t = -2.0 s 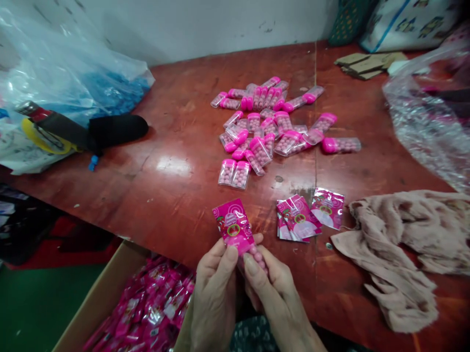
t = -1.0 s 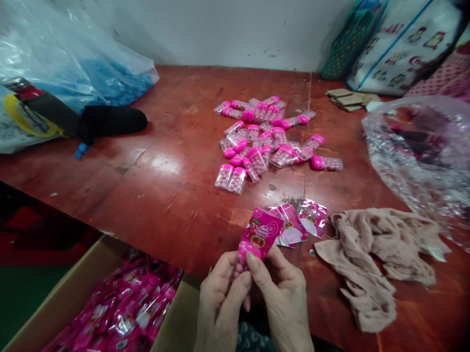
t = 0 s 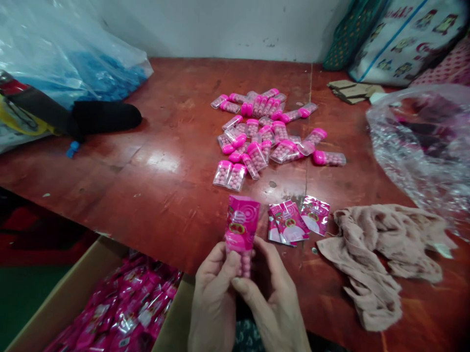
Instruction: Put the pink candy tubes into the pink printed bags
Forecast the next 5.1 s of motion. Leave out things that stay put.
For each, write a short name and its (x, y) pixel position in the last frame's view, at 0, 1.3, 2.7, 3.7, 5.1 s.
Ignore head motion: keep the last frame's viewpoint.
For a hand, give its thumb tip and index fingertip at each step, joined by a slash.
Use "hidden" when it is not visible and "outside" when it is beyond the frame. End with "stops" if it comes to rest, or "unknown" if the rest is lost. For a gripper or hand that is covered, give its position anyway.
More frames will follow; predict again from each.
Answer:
pink-capped candy tube: (239, 256) (248, 260) outside hidden (264, 302)
pink printed bag: (242, 223) (211, 223) (264, 280) (267, 271) (252, 245)
left hand: (241, 247)/(245, 249) (208, 212)/(219, 215) (275, 282)/(294, 295) (272, 261)/(282, 277) (247, 232)/(272, 240)
right hand: (240, 274)/(249, 238) (242, 260)/(236, 258) outside/(232, 312) unknown

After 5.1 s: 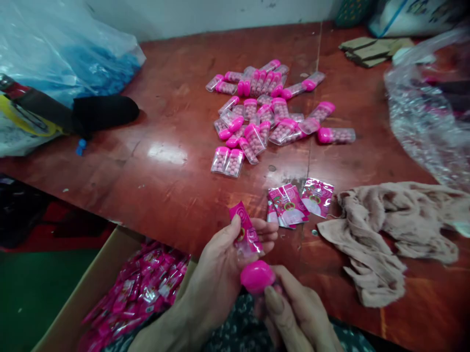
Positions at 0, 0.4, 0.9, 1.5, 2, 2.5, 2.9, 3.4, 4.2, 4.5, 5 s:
pink-capped candy tube: (261, 282) (271, 266) (276, 263) (270, 259) (317, 239) (319, 240) (319, 240) (319, 240) (319, 240) (319, 240) (315, 239)
pink printed bag: (245, 230) (254, 229) (265, 234) (246, 220) (245, 230) (256, 251) (255, 306) (273, 274) (262, 252) (270, 251) (258, 250)
left hand: (241, 218)/(265, 225) (252, 223)/(275, 227) (269, 231)/(284, 226) (252, 231)/(252, 226) (255, 235)/(251, 236) (249, 255)/(246, 243) (244, 277)/(236, 292) (253, 249)/(252, 250) (258, 246)/(259, 245) (270, 246)/(269, 244) (253, 235)/(250, 233)
right hand: (263, 287)/(249, 294) (272, 272)/(261, 267) (273, 264)/(262, 260) (272, 264)/(269, 256) (323, 260)/(333, 227) (272, 260)/(268, 276) (281, 285)/(283, 315) (271, 306)/(282, 287) (281, 261)/(271, 272) (291, 268)/(279, 269) (307, 258)/(316, 250)

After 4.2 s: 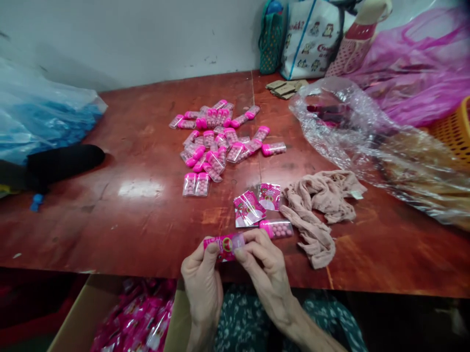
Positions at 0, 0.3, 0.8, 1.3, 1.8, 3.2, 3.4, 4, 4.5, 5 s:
pink-capped candy tube: (276, 229) (276, 229) (273, 229) (268, 253) (262, 265) (262, 260) (261, 260) (258, 259) (251, 268) (257, 258)
pink printed bag: (224, 247) (229, 244) (225, 249) (221, 246) (232, 255) (231, 248) (232, 248) (228, 243) (226, 249) (234, 236)
left hand: (219, 243)/(223, 243) (229, 240)/(229, 240) (218, 237)/(218, 238) (216, 237)/(218, 234) (231, 245)/(235, 246) (230, 247)/(237, 244) (230, 247)/(239, 242) (239, 258)/(243, 243) (234, 259)/(241, 249) (229, 244)/(224, 227)
right hand: (238, 248)/(233, 261) (242, 250)/(237, 255) (261, 243)/(266, 235) (266, 262)/(269, 237) (260, 278)/(257, 249) (256, 271)/(256, 250) (257, 268)/(257, 248) (251, 268)/(255, 250) (250, 281)/(244, 251) (252, 267)/(249, 241)

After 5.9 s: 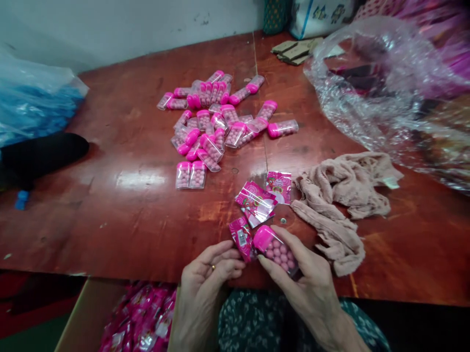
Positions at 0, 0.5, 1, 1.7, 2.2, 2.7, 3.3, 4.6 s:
pink-capped candy tube: (276, 250) (259, 248) (294, 229) (294, 229) (293, 234) (279, 251) (284, 260) (285, 258)
pink printed bag: (242, 239) (237, 248) (226, 239) (240, 257) (231, 243) (239, 239) (246, 244) (248, 236)
left hand: (231, 255)/(230, 244) (239, 232)/(239, 228) (211, 230)/(209, 233) (230, 238)/(238, 234) (222, 240)/(223, 234) (231, 240)/(235, 241) (232, 236)/(228, 230) (266, 246)/(282, 239)
right hand: (267, 257)/(272, 229) (255, 256)/(257, 227) (260, 268)/(267, 236) (247, 282)/(245, 263) (291, 243)/(295, 221) (279, 259)/(282, 236) (275, 268)/(279, 246) (272, 270)/(285, 250)

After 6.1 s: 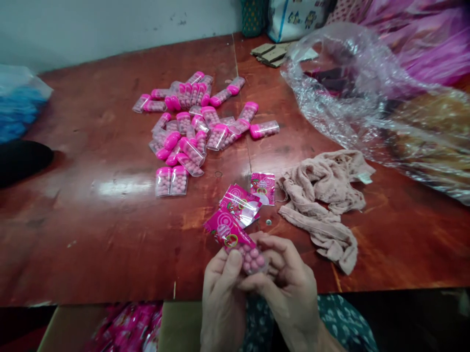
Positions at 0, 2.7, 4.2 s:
pink printed bag: (242, 204) (242, 204) (250, 226)
left hand: (243, 249)/(249, 246) (257, 315)/(274, 308) (252, 225)/(245, 219)
right hand: (240, 274)/(256, 243) (271, 193)/(266, 198) (261, 236)/(262, 246)

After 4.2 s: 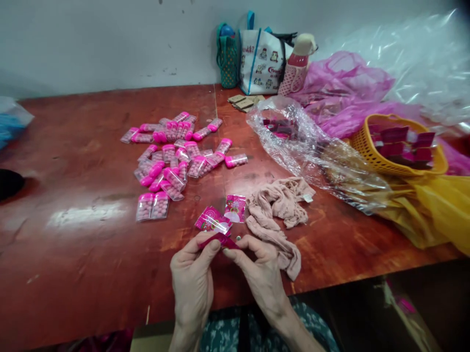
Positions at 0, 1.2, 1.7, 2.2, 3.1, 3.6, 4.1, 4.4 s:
pink printed bag: (220, 242) (174, 258) (145, 254) (160, 244) (181, 229) (182, 231) (184, 233) (189, 237)
pink-capped candy tube: (174, 179) (174, 179) (174, 189) (190, 250) (198, 254) (200, 252) (199, 253) (197, 259)
left hand: (219, 239)/(215, 235) (165, 255)/(163, 252) (119, 255)/(123, 251) (141, 244)/(146, 241) (178, 235)/(183, 229) (182, 235)/(191, 229) (186, 238)/(196, 237) (193, 248)/(201, 242)
right hand: (227, 248)/(228, 257) (194, 232)/(196, 247) (175, 204)/(176, 209) (191, 252)/(187, 248) (209, 254)/(198, 242) (207, 258)/(202, 239) (207, 265)/(201, 241) (210, 259)/(199, 248)

